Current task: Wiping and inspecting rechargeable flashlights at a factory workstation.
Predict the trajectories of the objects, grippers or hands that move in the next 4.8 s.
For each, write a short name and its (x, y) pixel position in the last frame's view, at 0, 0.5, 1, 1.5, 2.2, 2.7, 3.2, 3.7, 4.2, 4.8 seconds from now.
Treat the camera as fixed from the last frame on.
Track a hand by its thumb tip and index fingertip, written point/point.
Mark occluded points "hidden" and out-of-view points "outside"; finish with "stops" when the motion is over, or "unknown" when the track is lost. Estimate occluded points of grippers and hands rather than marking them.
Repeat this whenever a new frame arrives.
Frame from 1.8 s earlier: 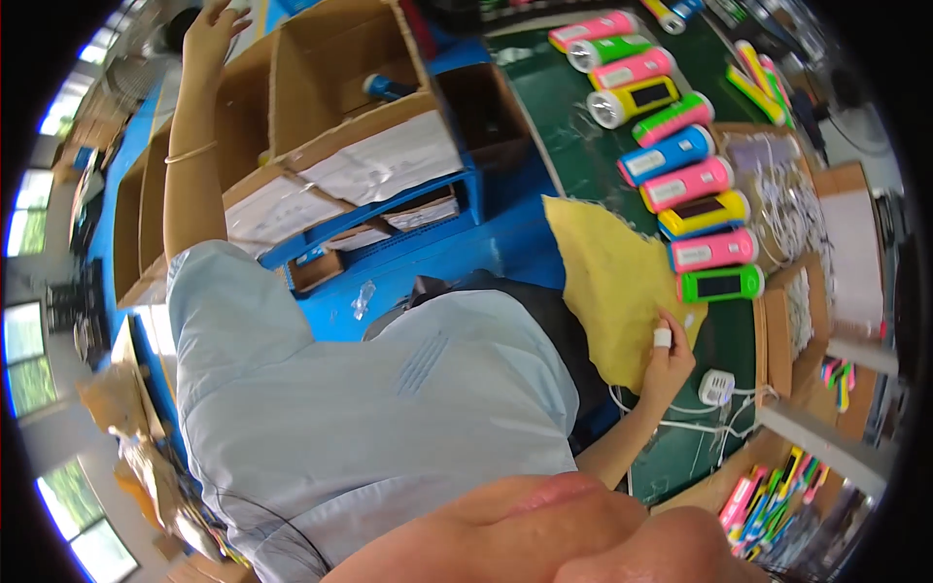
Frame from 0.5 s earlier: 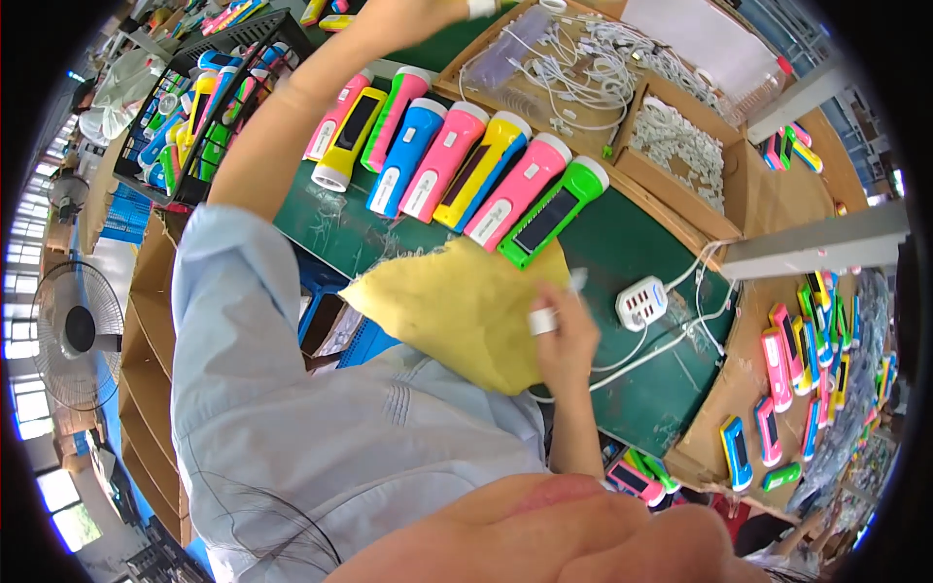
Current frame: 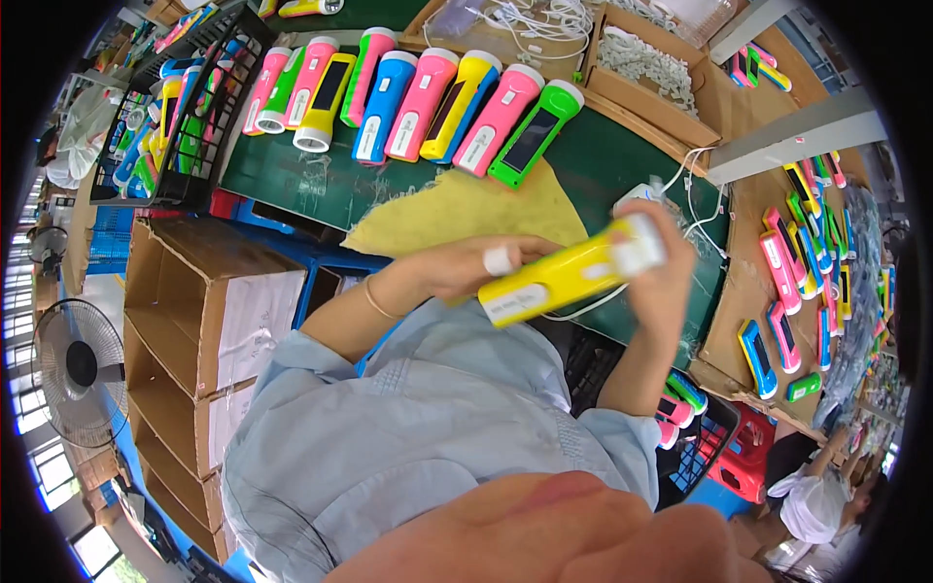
yellow and green flashlight: (571, 273) (542, 230) (532, 161) (543, 201) (526, 219) (505, 203) (555, 228) (551, 218) (539, 214) (546, 199)
white charging cable: (671, 284) (642, 265) (651, 253) (651, 277) (632, 281) (622, 274) (661, 281) (662, 283) (638, 267) (619, 266)
left hand: (521, 252)/(567, 261) (564, 186)/(576, 194) (579, 123)/(520, 52) (573, 149)/(576, 158) (488, 225)/(566, 189) (523, 189)/(527, 170) (573, 255)/(569, 190) (565, 238)/(549, 163) (548, 163)/(562, 161) (491, 106)/(568, 141)
right hand: (608, 236)/(619, 216) (598, 258)/(598, 232) (621, 243)/(612, 226) (578, 235)/(567, 211) (508, 268)/(553, 250) (559, 255)/(548, 259) (588, 239)/(584, 249) (574, 233)/(578, 245) (578, 231)/(566, 210) (534, 214)/(521, 213)

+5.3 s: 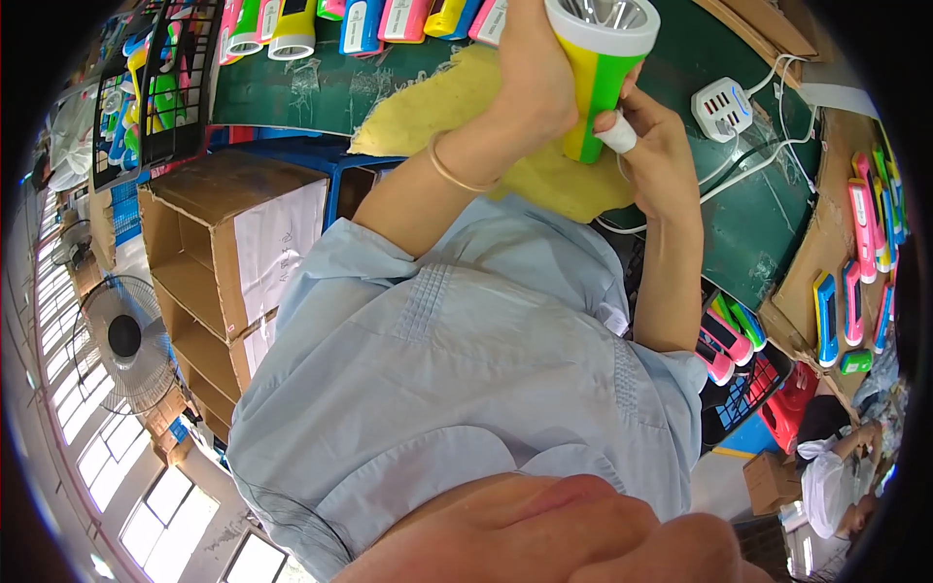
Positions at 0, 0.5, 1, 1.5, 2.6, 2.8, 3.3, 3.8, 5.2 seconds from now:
pink and yellow flashlight: hidden hidden hidden (776, 286) outside (601, 38) (589, 73) (586, 87) (564, 98)
white charging cable: (709, 178) (821, 254) (801, 271) (799, 124) (691, 188) (682, 160) (744, 219) (739, 228) (688, 205)
white USB charging hub: (720, 109) (751, 169) (763, 168) (741, 145) (747, 155) stops
right hand: (583, 113)/(574, 86) (884, 264)/(885, 257) (863, 216)/(858, 189) (776, 136)/(754, 115) (691, 129)/(688, 102) (677, 107)/(676, 92) (620, 160)/(623, 138) (606, 180)/(603, 162) (546, 165)/(579, 134)

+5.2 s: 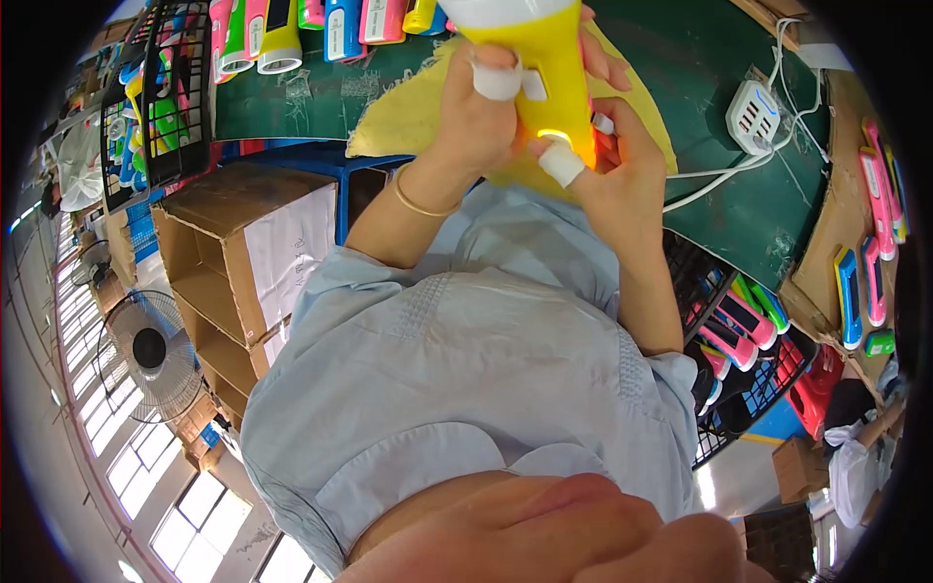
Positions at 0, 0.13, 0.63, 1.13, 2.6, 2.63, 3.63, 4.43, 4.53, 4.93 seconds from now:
pink and yellow flashlight: (542, 73) (516, 69) (542, 78) (577, 92) (568, 28) (561, 30) hidden hidden hidden hidden
blue and pink flashlight: hidden hidden hidden hidden hidden hidden hidden (741, 227) (591, 163) (582, 88)
white charging cable: (692, 175) (712, 174) (732, 169) (755, 206) (715, 193) (712, 193) (844, 234) (684, 216) (672, 208) (738, 178)
white USB charging hub: (752, 115) (752, 115) (752, 115) (752, 115) (752, 115) (752, 115) (789, 193) (781, 152) (776, 136) (759, 123)
left hand: (451, 68)/(578, 35) outside (569, 40)/(560, 6) (619, 125)/(611, 28) outside outside unknown
right hand: (536, 145)/(570, 111) (618, 118)/(599, 95) (661, 137)/(617, 135) (629, 102)/(626, 102) (576, 84)/(614, 49) (572, 91)/(606, 53) unknown

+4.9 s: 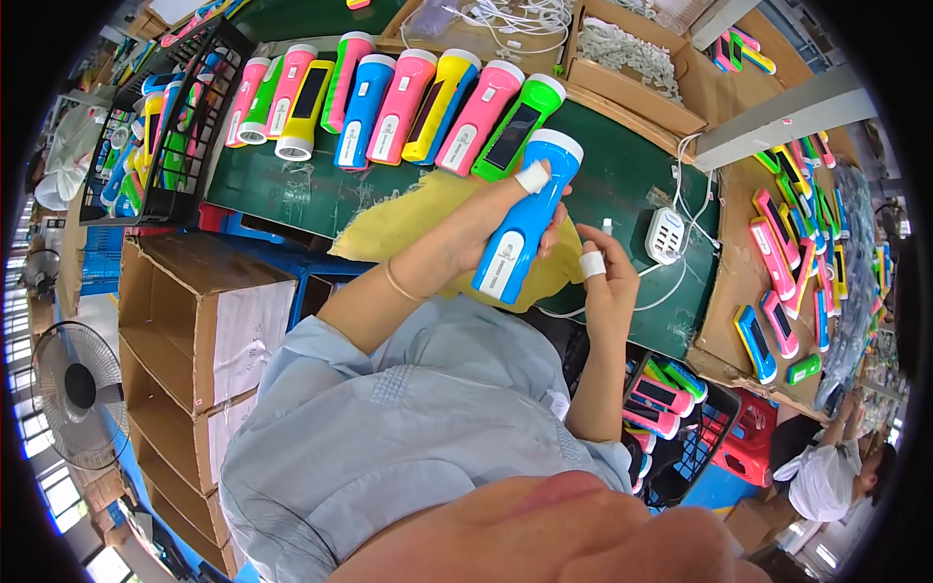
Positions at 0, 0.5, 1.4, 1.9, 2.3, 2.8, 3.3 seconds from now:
blue and pink flashlight: (526, 217) (514, 129) (513, 198) (506, 191) (511, 208) (523, 214) (522, 193)
white charging cable: (639, 273) (611, 265) (603, 257) (605, 283) (642, 288) (646, 280) (649, 240)
left hand: (546, 171)/(561, 194) (557, 86)/(494, 42) (483, 111)/(544, 133) (473, 142)/(535, 145) (535, 189)/(531, 179) (547, 228)/(533, 170) (545, 176)/(533, 150)
right hand: (585, 248)/(580, 232) (621, 217)/(609, 198) (508, 309)/(501, 286) (491, 247)/(531, 219) (569, 245)/(555, 256) (555, 221)/(548, 221) (644, 228)/(637, 197)

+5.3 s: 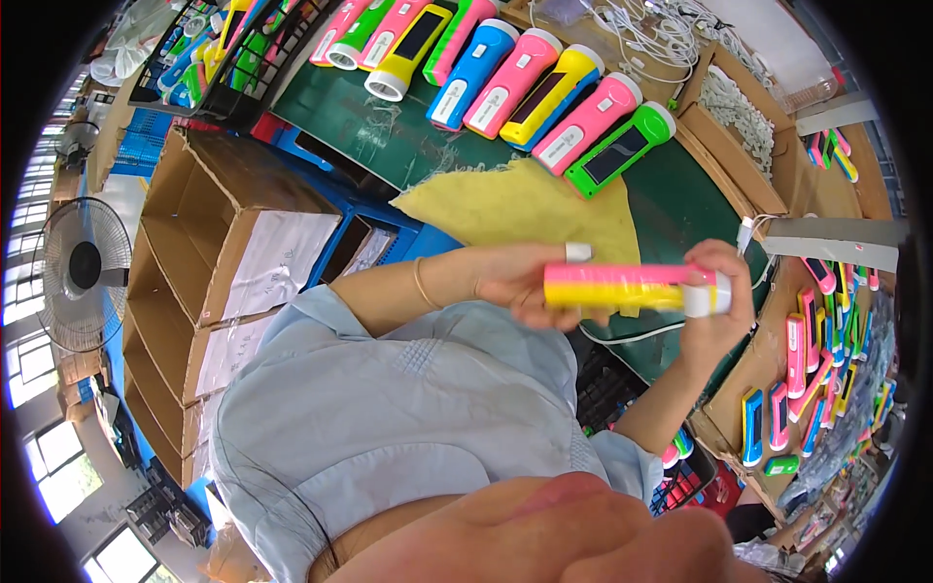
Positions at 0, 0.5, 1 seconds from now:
pink and yellow flashlight: (636, 289) (590, 256) (605, 235)
white charging cable: (758, 280) (705, 355) (666, 348)
left hand: (588, 248)/(601, 311) (621, 254)/(633, 253) (639, 193)/(657, 230)
right hand: (710, 291)/(720, 268) (669, 268)/(672, 246) (625, 284)/(624, 265)

